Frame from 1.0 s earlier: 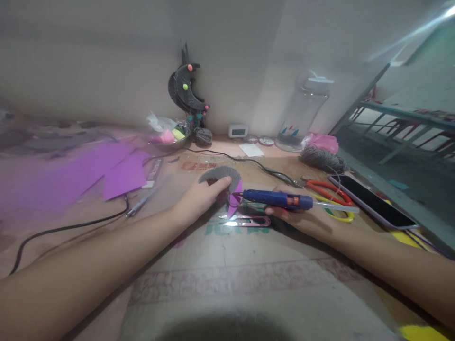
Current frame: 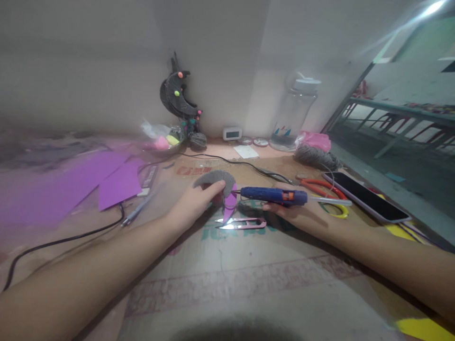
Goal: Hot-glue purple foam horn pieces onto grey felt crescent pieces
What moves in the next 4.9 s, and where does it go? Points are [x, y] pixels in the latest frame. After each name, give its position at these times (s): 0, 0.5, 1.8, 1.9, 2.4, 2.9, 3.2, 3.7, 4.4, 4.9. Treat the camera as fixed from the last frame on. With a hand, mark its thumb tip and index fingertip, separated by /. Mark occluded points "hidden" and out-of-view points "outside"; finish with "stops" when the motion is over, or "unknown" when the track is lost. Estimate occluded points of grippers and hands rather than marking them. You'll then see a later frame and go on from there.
blue hot glue gun: [273, 195] [274, 192] [302, 157] [313, 147] [273, 136] [265, 141] stops
right hand: [260, 204]/[275, 205] [261, 203]/[276, 202] [293, 160]/[286, 178] [301, 153]/[289, 170] [268, 144]/[268, 144] [273, 149]/[276, 148] [241, 208]/[236, 199] [249, 198]/[246, 199] [247, 198]/[241, 174] [245, 200]/[240, 192]

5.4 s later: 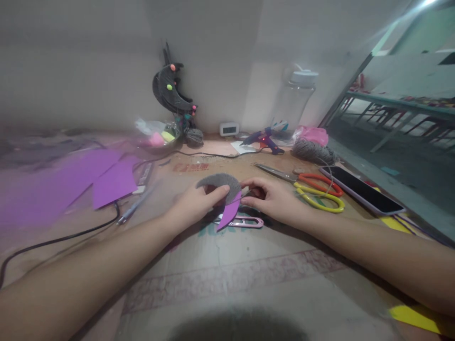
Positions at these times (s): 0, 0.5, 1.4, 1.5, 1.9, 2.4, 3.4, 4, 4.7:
grey crescent with purple foam tip: [230, 183] [231, 186] [232, 187] [232, 186] [234, 186] [236, 183] [236, 185] [240, 182] [235, 189]
left hand: [229, 187]/[224, 201] [231, 190]/[229, 199] [233, 192]/[233, 196] [233, 190]/[233, 194] [233, 188]/[229, 198] [236, 193]/[227, 203] [231, 185]/[226, 198] [233, 198]/[234, 188] [229, 185]/[219, 162]
right hand: [240, 200]/[237, 190] [244, 193]/[242, 195] [242, 197]/[242, 200] [243, 194]/[242, 200] [246, 183]/[241, 187] [245, 184]/[247, 192] [245, 185]/[248, 194] [247, 183]/[250, 193] [244, 190]/[247, 199]

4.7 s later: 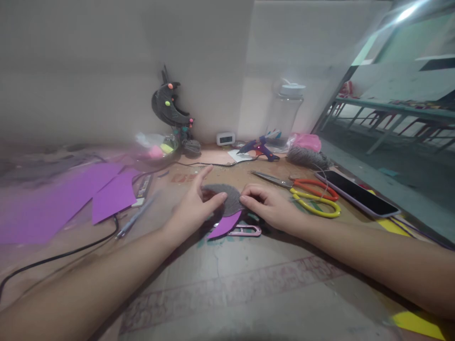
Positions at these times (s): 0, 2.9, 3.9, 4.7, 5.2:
grey crescent with purple foam tip: [232, 198] [230, 192] [226, 187] stops
right hand: [241, 198]/[244, 208] [240, 199]/[240, 204] [249, 188]/[243, 187] [241, 197]/[238, 196] [244, 192]/[239, 201]

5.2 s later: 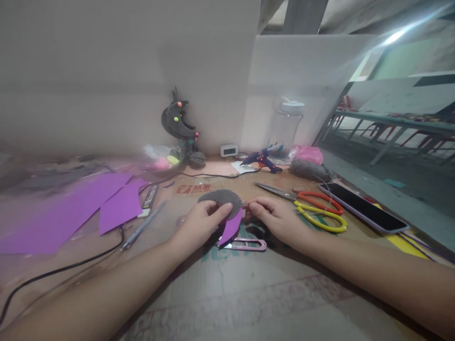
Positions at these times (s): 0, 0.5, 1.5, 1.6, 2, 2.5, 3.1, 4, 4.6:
blue hot glue gun: [259, 158] [259, 158] [259, 158] [259, 158] [259, 158] [259, 158] [259, 158] [258, 157] [278, 148]
left hand: [233, 204]/[226, 220] [235, 206]/[227, 224] [232, 204]/[224, 221] [231, 203]/[223, 220] [232, 203]/[223, 219] [232, 203]/[227, 215] [230, 200]/[227, 210] stops
right hand: [248, 205]/[244, 213] [243, 213]/[244, 219] [245, 209]/[244, 210] [246, 208]/[246, 212] [246, 207]/[245, 218] [243, 216]/[247, 217] [249, 226]/[248, 211] [266, 168]/[267, 159] [270, 161]/[270, 164]

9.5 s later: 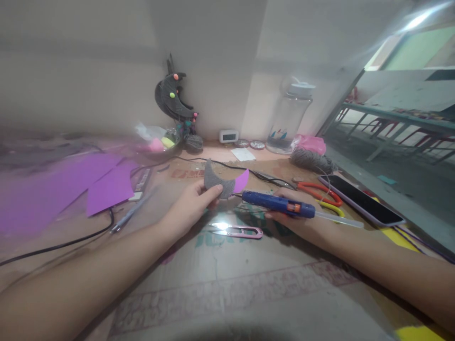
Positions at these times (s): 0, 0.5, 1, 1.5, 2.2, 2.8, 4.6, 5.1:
blue hot glue gun: [277, 203] [280, 199] [280, 199] [281, 196] [282, 192] [299, 137] [260, 143] [260, 143]
grey crescent with purple foam tip: [225, 187] [226, 188] [226, 188] [227, 189] [228, 189] [229, 189] [231, 197] [233, 201]
left hand: [224, 187]/[217, 198] [223, 188]/[218, 198] [223, 188]/[219, 198] [224, 189]/[219, 199] [226, 190]/[218, 202] [228, 189]/[219, 199] [233, 209]/[229, 194] [235, 210]/[227, 201]
right hand: [264, 212]/[273, 211] [268, 207]/[277, 208] [268, 208]/[278, 209] [271, 203]/[281, 205] [272, 200]/[283, 202] [285, 147]/[279, 160] [252, 207]/[247, 209] [254, 202]/[249, 202]

